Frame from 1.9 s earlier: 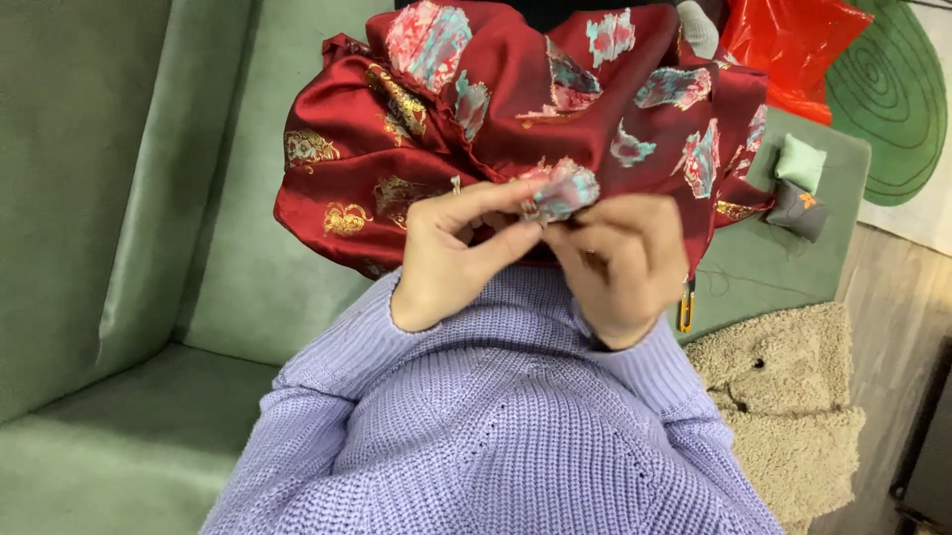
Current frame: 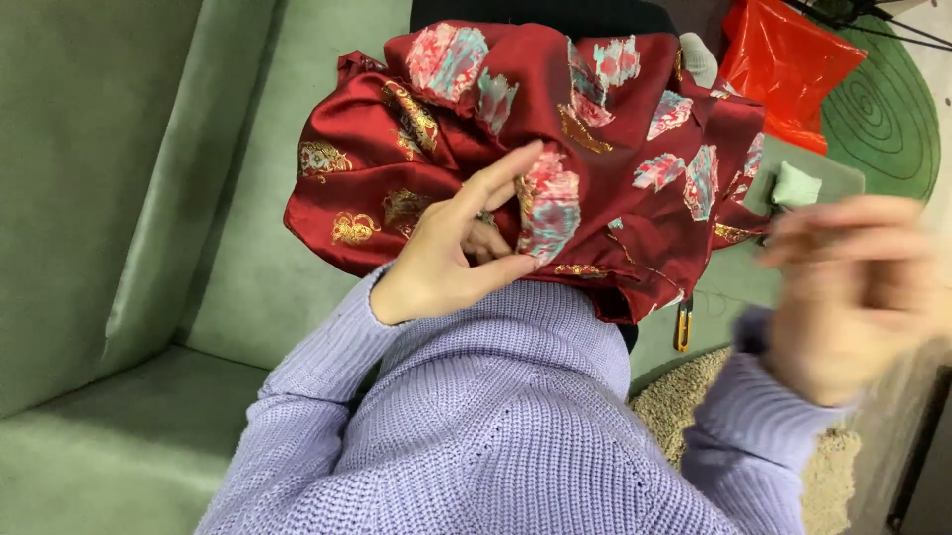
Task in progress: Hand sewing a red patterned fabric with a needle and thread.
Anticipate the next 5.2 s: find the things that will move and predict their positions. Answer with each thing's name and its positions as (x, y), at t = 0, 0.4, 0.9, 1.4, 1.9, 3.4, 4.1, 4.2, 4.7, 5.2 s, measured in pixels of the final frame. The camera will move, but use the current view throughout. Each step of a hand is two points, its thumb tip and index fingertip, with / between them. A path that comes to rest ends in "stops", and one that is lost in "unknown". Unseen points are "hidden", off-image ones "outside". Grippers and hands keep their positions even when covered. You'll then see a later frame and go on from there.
sewing needle with thread: (762, 257) (571, 236) (524, 234) (534, 244) (556, 231) (539, 263) (537, 261) (535, 261) (535, 265) (535, 270)
left hand: (533, 262)/(533, 148) (519, 242)/(520, 157) (529, 286)/(576, 203) (534, 304)/(589, 199) (543, 291)/(515, 233) (525, 253)/(527, 212) (520, 259)/(525, 215) (521, 260)/(525, 216) stops
right hand: (840, 239)/(835, 257) (601, 214)/(589, 232) (551, 223)/(534, 221) (567, 245)/(545, 241) (591, 248)/(560, 235) (545, 270)/(552, 258) (550, 263)/(548, 258) (545, 266)/(548, 259) stops

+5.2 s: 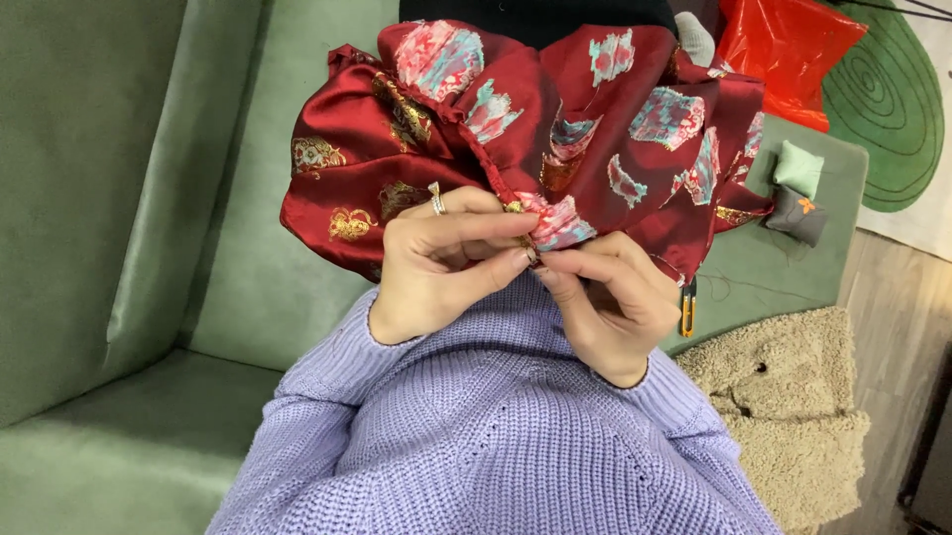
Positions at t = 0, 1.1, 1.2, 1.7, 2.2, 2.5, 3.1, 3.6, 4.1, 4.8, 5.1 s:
sewing needle with thread: (535, 260) (541, 263) (537, 261) (518, 232) (533, 242) (555, 232) (576, 185) (550, 250) (544, 260) (547, 266) (544, 268)
left hand: (522, 257)/(525, 213) (531, 262)/(528, 189) (526, 256)/(523, 187) (525, 288)/(568, 186) (529, 298)/(558, 232) (540, 297)/(578, 184) (558, 259)/(582, 232) (537, 242)/(533, 188) (531, 250)/(526, 197) (532, 265)/(531, 208) (529, 269)/(528, 211)
right hand: (540, 259)/(550, 255) (535, 263)/(551, 256) (536, 263)/(551, 254) (530, 223)/(527, 204) (569, 249)/(542, 241) (601, 260)/(560, 230) (614, 222)/(585, 190) (553, 252)/(564, 243) (549, 262)/(554, 263) (560, 250)/(555, 265) (557, 258)/(556, 271)

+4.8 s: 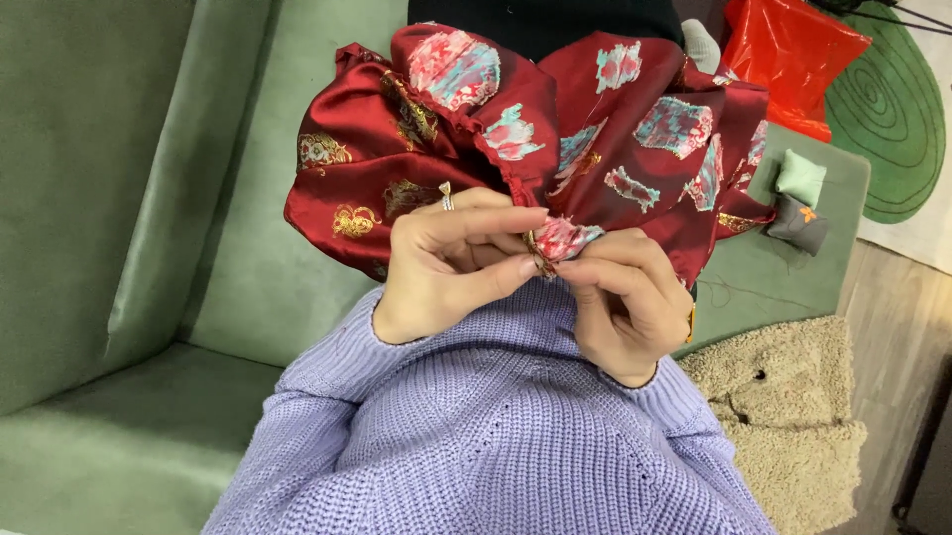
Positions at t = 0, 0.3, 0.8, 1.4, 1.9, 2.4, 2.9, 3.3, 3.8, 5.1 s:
left hand: (537, 266)/(538, 209) (534, 270)/(535, 212) (529, 260)/(536, 216) (530, 263)/(534, 210) (531, 261)/(533, 221) (525, 263)/(534, 214) (525, 261)/(525, 197) (521, 253)/(523, 199) (523, 259)/(528, 204) (554, 266)/(551, 215)
right hand: (565, 252)/(560, 267) (562, 260)/(561, 272) (562, 261)/(560, 270) (555, 267)/(555, 270) (551, 267)/(553, 271) (554, 262)/(555, 273) (539, 264)/(549, 263) (553, 258)/(550, 259) (555, 256)/(549, 260) (558, 234)/(580, 281)

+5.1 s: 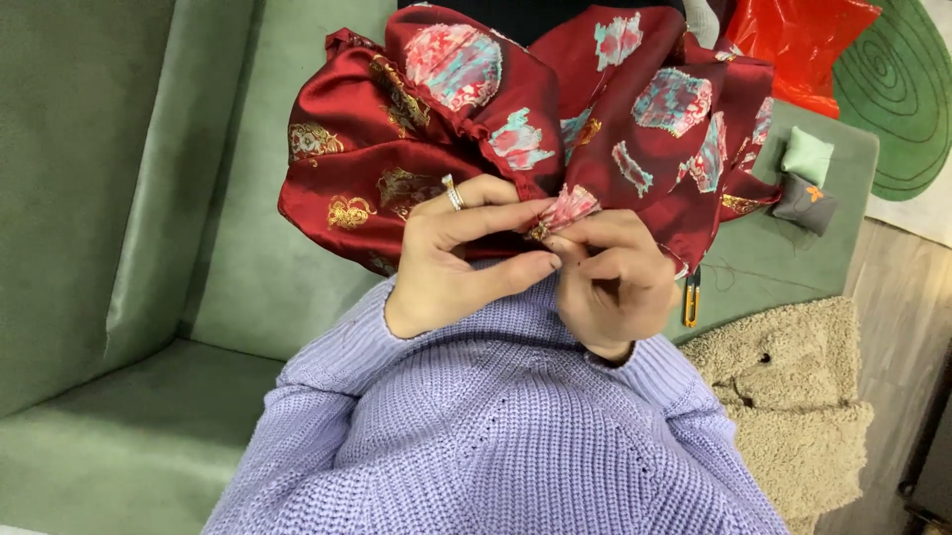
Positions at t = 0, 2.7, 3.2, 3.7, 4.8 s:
red patterned satin fabric: (528, 134) (564, 146) (567, 170) (541, 152) (530, 143)
left hand: (550, 254)/(545, 201) (563, 229)/(552, 222) (569, 207)/(547, 206) (495, 119)/(502, 114) (479, 136)/(480, 122)
right hand: (553, 220)/(576, 268) outside unknown

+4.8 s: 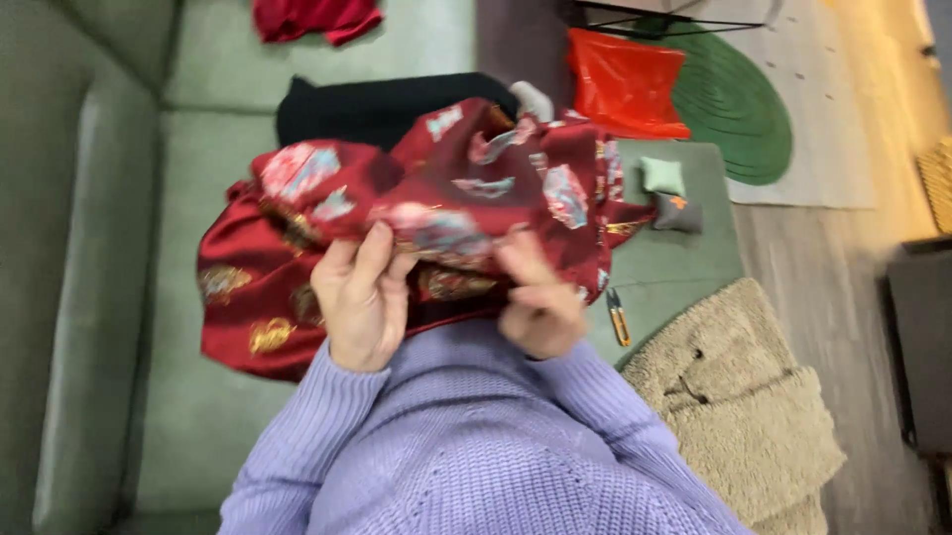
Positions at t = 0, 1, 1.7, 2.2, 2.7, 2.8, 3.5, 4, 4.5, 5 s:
red patterned satin fabric: (416, 230) (396, 231) stops
sewing needle with thread: hidden (437, 282) (426, 297) (424, 308) (423, 310) (424, 310) (426, 315) (428, 320) stops
left hand: (379, 234)/(376, 223) (406, 281)/(375, 236) (420, 300)/(402, 270) (414, 306)/(399, 267) (418, 312)/(401, 271) (418, 314)/(402, 270) (416, 316)/(401, 275) (418, 320)/(398, 270) (410, 313)/(398, 277) (413, 322)/(398, 275)
right hand: (519, 293)/(511, 293) (441, 285)/(441, 271) (446, 302)/(434, 295) (439, 309)/(431, 301) (442, 303)/(433, 302) (443, 302)/(435, 303) (436, 315)/(432, 308) (430, 315)/(435, 311) stops

